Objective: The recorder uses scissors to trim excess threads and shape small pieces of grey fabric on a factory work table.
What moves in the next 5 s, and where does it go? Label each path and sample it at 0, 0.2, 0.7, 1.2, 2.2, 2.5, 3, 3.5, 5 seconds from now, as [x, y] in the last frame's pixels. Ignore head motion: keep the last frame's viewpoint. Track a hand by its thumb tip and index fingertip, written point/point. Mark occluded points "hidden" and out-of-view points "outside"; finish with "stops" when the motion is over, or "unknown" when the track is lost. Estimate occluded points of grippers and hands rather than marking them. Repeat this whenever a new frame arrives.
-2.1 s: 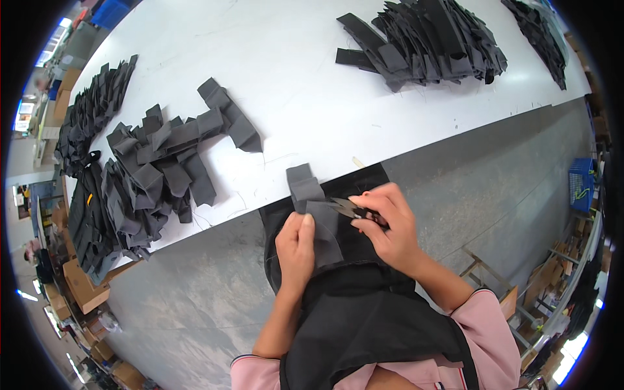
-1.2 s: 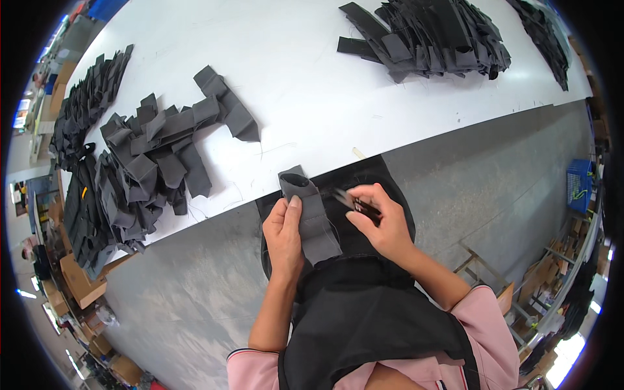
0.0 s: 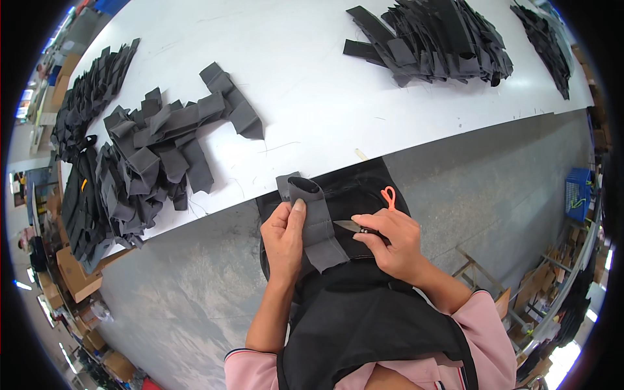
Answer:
thread snips with orange loop: [359, 228] [349, 232] [356, 226] [351, 233] [370, 245] [374, 255] [402, 44] [369, 73] [355, 179]
grey fabric strip with loop: [314, 222] [319, 223] [322, 226] [326, 226] [327, 222] [295, 190] hidden hidden hidden
grey and black fabric strip: [382, 39] [382, 39] [382, 39] [382, 39] [382, 39] [382, 39] [386, 35] [336, 39] [322, 196]
left hand: [299, 201]/[298, 225] [304, 202]/[303, 227] [311, 206]/[310, 228] [314, 206]/[313, 228] [314, 198]/[320, 216] [271, 206]/[269, 176] [98, 196]/[90, 194] [312, 113]/[287, 87] [300, 173]/[317, 185]
right hand: [358, 234]/[359, 220] [353, 238]/[353, 224] [353, 237]/[359, 220] [351, 241]/[354, 227] [356, 252]/[359, 230] [375, 277]/[368, 275] [388, 41]/[397, 39] [354, 87]/[358, 57] [345, 194]/[348, 172]

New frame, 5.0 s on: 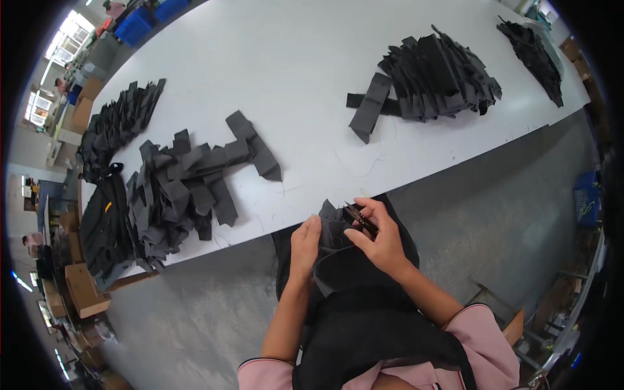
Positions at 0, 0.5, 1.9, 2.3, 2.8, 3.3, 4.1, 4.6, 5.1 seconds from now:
thread snips with orange loop: [360, 218] [348, 238] [350, 250] [341, 258] [342, 264] [353, 262] [363, 238] [353, 246] [358, 246]
grey and black fabric strip: [331, 232] [327, 247] [328, 264] [327, 278] [328, 281] [333, 280] [337, 229] [316, 224] [316, 224]
left hand: [313, 215]/[328, 225] [312, 222]/[329, 235] [325, 232]/[337, 248] [335, 240]/[344, 257] [340, 243]/[350, 261] [345, 247]/[351, 264] [344, 259]/[339, 232] [334, 248]/[315, 228] [334, 248]/[315, 227]
right hand: [351, 231]/[353, 213] [353, 246]/[347, 229] [362, 247]/[350, 240] [361, 251]/[347, 255] [361, 259]/[349, 260] [366, 263]/[355, 259] [353, 238]/[347, 234] [360, 253]/[354, 237] [363, 254]/[361, 238]

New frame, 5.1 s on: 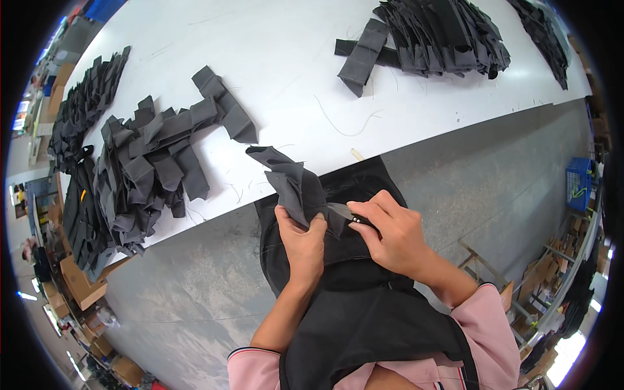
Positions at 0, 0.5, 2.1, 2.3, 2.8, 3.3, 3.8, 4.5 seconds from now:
thread snips with orange loop: [351, 215] [330, 198] hidden hidden hidden [394, 76] [316, 220] [317, 213]
grey and black fabric strip: [298, 190] [280, 186] [286, 178] [264, 194] [261, 192] [260, 182] [256, 184] [258, 179]
left hand: [321, 215]/[298, 189] [291, 198]/[311, 182] [262, 189]/[304, 168] [242, 202]/[276, 179] [244, 200]/[277, 177] [248, 199]/[281, 172] [233, 191]/[262, 162] [244, 192]/[272, 163]
right hand: [357, 224]/[354, 206] [327, 207]/[326, 192] [559, 162]/[556, 159] [566, 191]/[564, 189] [555, 200]/[553, 199] [366, 140]/[350, 141] [318, 226]/[313, 208] [320, 218]/[317, 207]

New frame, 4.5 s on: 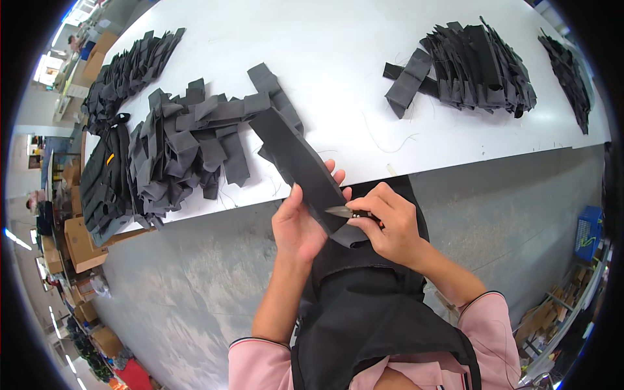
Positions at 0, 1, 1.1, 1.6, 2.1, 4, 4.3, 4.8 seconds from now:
thread snips with orange loop: [353, 214] [373, 206] [367, 205] [369, 208] [369, 205] [351, 224] [359, 231] [370, 193]
grey and black fabric strip: [304, 174] [313, 174] [315, 176] [316, 180] [316, 180] [316, 195] [320, 194] [331, 204]
left hand: [290, 183]/[319, 162] [297, 187]/[317, 169] [298, 188]/[318, 171] [299, 191]/[318, 177] [296, 190]/[313, 179] [310, 194]/[337, 195] [307, 193]/[324, 175] [325, 198]/[336, 194]
right hand: [354, 219]/[355, 207] [373, 212]/[376, 197] [369, 210]/[372, 196] [370, 213]/[372, 200] [365, 215]/[367, 199] [338, 234]/[343, 218] [341, 242]/[344, 227] [374, 200]/[372, 182]

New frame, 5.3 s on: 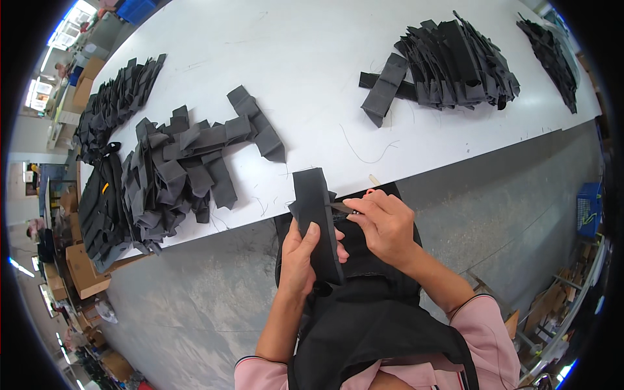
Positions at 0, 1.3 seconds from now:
grey and black fabric strip: [317, 224] [331, 248]
left hand: [314, 222]/[321, 214] [306, 232]/[332, 211]
right hand: [356, 215]/[352, 202] [340, 216]/[338, 208]

